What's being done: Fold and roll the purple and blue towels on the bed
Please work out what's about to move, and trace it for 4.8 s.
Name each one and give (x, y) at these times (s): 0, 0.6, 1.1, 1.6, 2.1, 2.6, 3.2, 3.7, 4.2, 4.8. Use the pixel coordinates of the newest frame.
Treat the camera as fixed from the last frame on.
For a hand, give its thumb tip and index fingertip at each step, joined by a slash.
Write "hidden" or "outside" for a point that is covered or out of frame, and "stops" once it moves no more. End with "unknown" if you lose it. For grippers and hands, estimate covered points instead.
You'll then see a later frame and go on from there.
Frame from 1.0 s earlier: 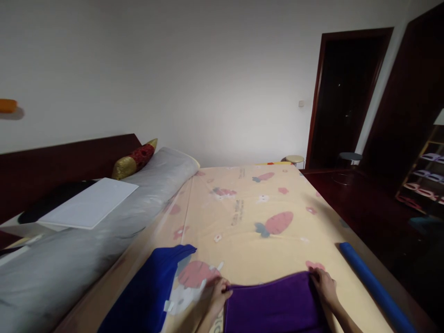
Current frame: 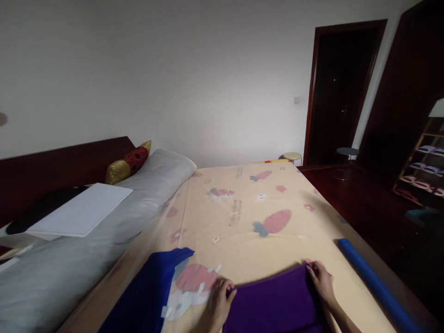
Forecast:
purple towel: (273, 303) (271, 301) (271, 306) (273, 311) (272, 301) (273, 299) (271, 300) (272, 298) (272, 301) (271, 294)
left hand: (233, 290)/(233, 291) (260, 316)/(261, 284) (231, 324)/(239, 308) unknown
right hand: (307, 266)/(308, 271) (281, 308)/(275, 281) (314, 320)/(304, 307) outside/(300, 330) (280, 330)/(272, 309) (294, 317)/(293, 297) (290, 302)/(287, 287) (298, 289)/(300, 273) (302, 294)/(299, 277) (305, 310)/(298, 297)

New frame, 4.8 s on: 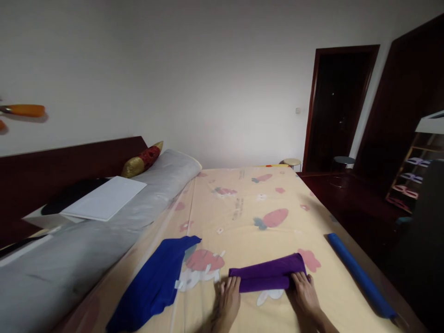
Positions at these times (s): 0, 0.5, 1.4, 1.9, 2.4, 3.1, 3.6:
purple towel: (267, 275) (267, 285) (266, 286) (265, 281) (265, 275) stops
left hand: (234, 294)/(240, 278) (254, 298)/(257, 278) (234, 308)/(239, 285) (243, 295)/(246, 275) (251, 287)/(251, 266) (245, 288)/(247, 264) (235, 288)/(237, 269)
right hand: (296, 287)/(290, 278) (280, 296)/(273, 279) (298, 303)/(293, 283) (287, 282)/(280, 267) (283, 282)/(278, 263) (283, 282)/(280, 262) (291, 279)/(289, 263)

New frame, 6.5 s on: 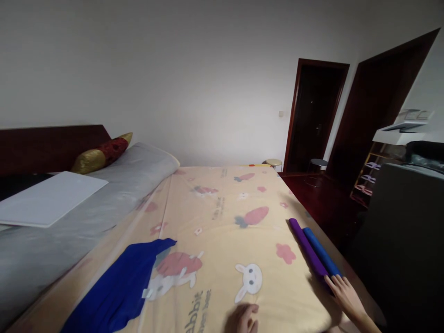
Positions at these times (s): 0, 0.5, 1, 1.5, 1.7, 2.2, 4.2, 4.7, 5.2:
purple towel: (308, 249) (303, 258) stops
blue towel with white tag: (118, 287) (118, 287) (113, 296) (139, 286) (185, 287) (207, 292) hidden hidden hidden
blue towel: hidden hidden hidden hidden hidden hidden (198, 281) (108, 279) (76, 315)
left hand: (254, 327)/(260, 310) (210, 278)/(215, 271) outside/(125, 325) (182, 263)/(179, 271) (212, 254)/(209, 259) (247, 279)/(239, 284) (208, 306)/(211, 278) (111, 279)/(117, 268) (179, 287)/(177, 272)
right hand: (334, 290)/(323, 277) (351, 310)/(335, 294) unknown

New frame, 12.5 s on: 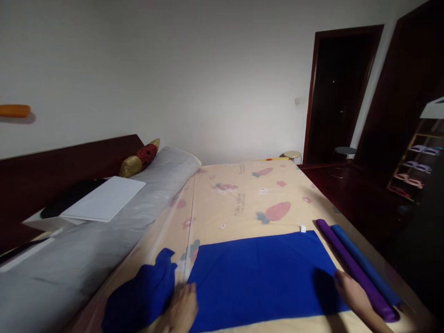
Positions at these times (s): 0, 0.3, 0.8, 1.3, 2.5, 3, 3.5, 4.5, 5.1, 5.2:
right hand: (336, 280)/(332, 280) (271, 278)/(267, 265) (265, 282)/(263, 268) (310, 274)/(313, 259) (305, 246)/(304, 236) (288, 279)/(288, 263) (305, 280)/(306, 264) (273, 274)/(275, 258) (271, 261)/(267, 249) (288, 249)/(287, 238)

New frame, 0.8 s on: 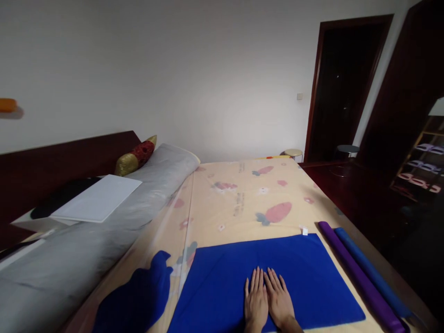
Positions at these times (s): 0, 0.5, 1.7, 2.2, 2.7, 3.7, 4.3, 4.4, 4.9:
left hand: (262, 290)/(264, 273) (264, 287)/(263, 270) (262, 290)/(262, 272) (254, 293)/(255, 274) unknown
right hand: (265, 290)/(262, 274) (313, 282)/(315, 264) (307, 251)/(305, 240) (289, 286)/(289, 269) (307, 288)/(308, 270) (274, 281)/(275, 264) (271, 267)/(267, 253) (289, 254)/(288, 242) (310, 247)/(311, 235)

